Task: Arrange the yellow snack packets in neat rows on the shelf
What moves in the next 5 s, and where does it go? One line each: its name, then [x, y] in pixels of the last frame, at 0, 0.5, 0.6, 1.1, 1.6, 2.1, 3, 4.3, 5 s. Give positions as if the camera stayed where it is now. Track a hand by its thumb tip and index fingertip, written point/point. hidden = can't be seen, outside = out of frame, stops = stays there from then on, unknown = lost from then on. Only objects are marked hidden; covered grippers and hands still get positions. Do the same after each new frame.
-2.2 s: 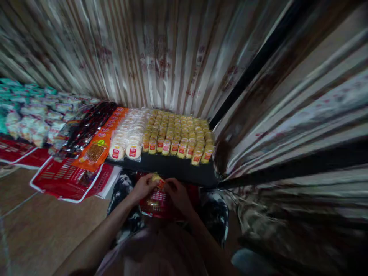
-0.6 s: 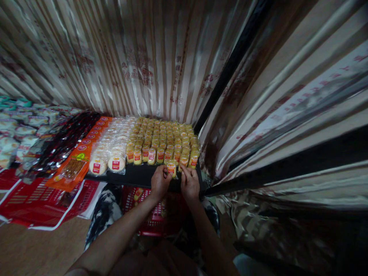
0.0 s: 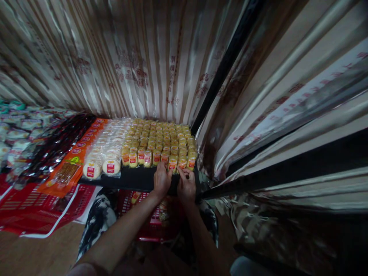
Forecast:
left hand: [171, 170]/[168, 165] [170, 170]/[171, 172] [171, 170]/[172, 173] [175, 172]/[176, 174] [188, 176]/[195, 175] [188, 175]/[194, 167] [182, 172]/[182, 160] [177, 176]/[177, 162] [176, 175]/[177, 163]
right hand: [183, 178]/[177, 167] [183, 179]/[176, 170] [182, 179]/[176, 171] [185, 179]/[179, 175] [195, 170]/[197, 163] [198, 164]/[197, 157] [200, 156]/[196, 149] [190, 148]/[191, 144] [190, 143]/[193, 138]

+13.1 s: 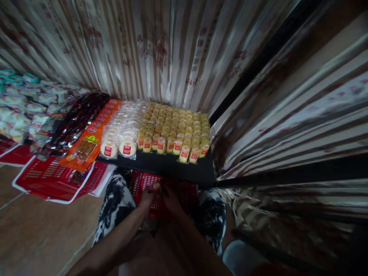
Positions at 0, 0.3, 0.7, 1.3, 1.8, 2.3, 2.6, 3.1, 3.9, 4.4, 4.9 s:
yellow snack packet with red label: [156, 186] [166, 184] [176, 169] [176, 151] stops
left hand: [161, 190]/[158, 191] [167, 190]/[164, 185] [174, 172]/[172, 162] [174, 154]/[173, 146] [175, 155]/[174, 148] [176, 155]/[177, 151] [177, 155]/[177, 150] [167, 163]/[170, 161] unknown
right hand: [160, 189]/[159, 186] [173, 194]/[170, 185] [184, 182]/[184, 171] [187, 168]/[184, 156] [186, 168]/[182, 159] [186, 168]/[181, 160] [185, 168]/[181, 160] [185, 174]/[178, 169] unknown

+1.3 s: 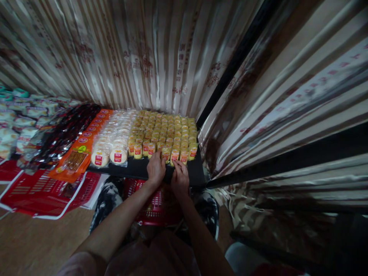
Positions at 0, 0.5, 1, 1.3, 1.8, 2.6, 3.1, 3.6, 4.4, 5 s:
yellow snack packet with red label: hidden hidden hidden hidden hidden hidden hidden [146, 192] [142, 194] [144, 200]
left hand: [163, 158]/[162, 151] [164, 159]/[163, 153] [166, 159]/[166, 155] [167, 158]/[166, 154] [157, 167]/[160, 165] unknown
right hand: [177, 171]/[173, 160] [176, 171]/[171, 162] [176, 171]/[171, 164] [175, 171]/[170, 164] [175, 177]/[167, 172] unknown

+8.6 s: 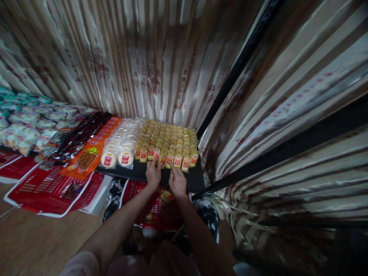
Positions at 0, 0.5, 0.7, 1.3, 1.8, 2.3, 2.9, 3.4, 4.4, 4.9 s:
left hand: [160, 164]/[158, 160] [160, 164]/[160, 165] [160, 164]/[161, 165] [161, 165]/[161, 163] [163, 166]/[162, 166] [162, 166]/[163, 166] [168, 172]/[170, 168] [164, 181]/[168, 178] [165, 195]/[164, 195] unknown
right hand: [174, 172]/[171, 162] [173, 172]/[171, 162] [173, 172]/[171, 162] [173, 172]/[172, 161] [187, 175]/[183, 168] [188, 176]/[183, 167] [184, 178]/[179, 166] [181, 182]/[176, 174] [167, 197]/[165, 195] unknown

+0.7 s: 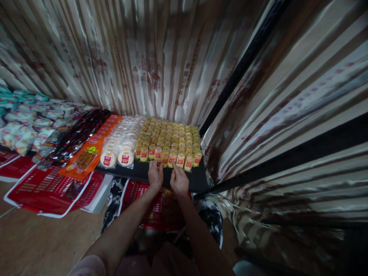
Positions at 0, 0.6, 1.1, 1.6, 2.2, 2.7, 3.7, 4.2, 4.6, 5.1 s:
yellow snack packet with red label: hidden hidden hidden hidden hidden hidden hidden hidden [150, 205] [149, 197]
left hand: [161, 164]/[161, 164] [162, 164]/[162, 163] [164, 165]/[164, 165] [163, 166]/[164, 165] [169, 172]/[172, 168] [165, 181]/[169, 178] [166, 195]/[165, 194] unknown
right hand: [174, 172]/[173, 161] [174, 172]/[174, 160] [189, 175]/[185, 168] [190, 175]/[185, 167] [186, 178]/[180, 166] [183, 182]/[177, 174] [169, 196]/[167, 194] unknown

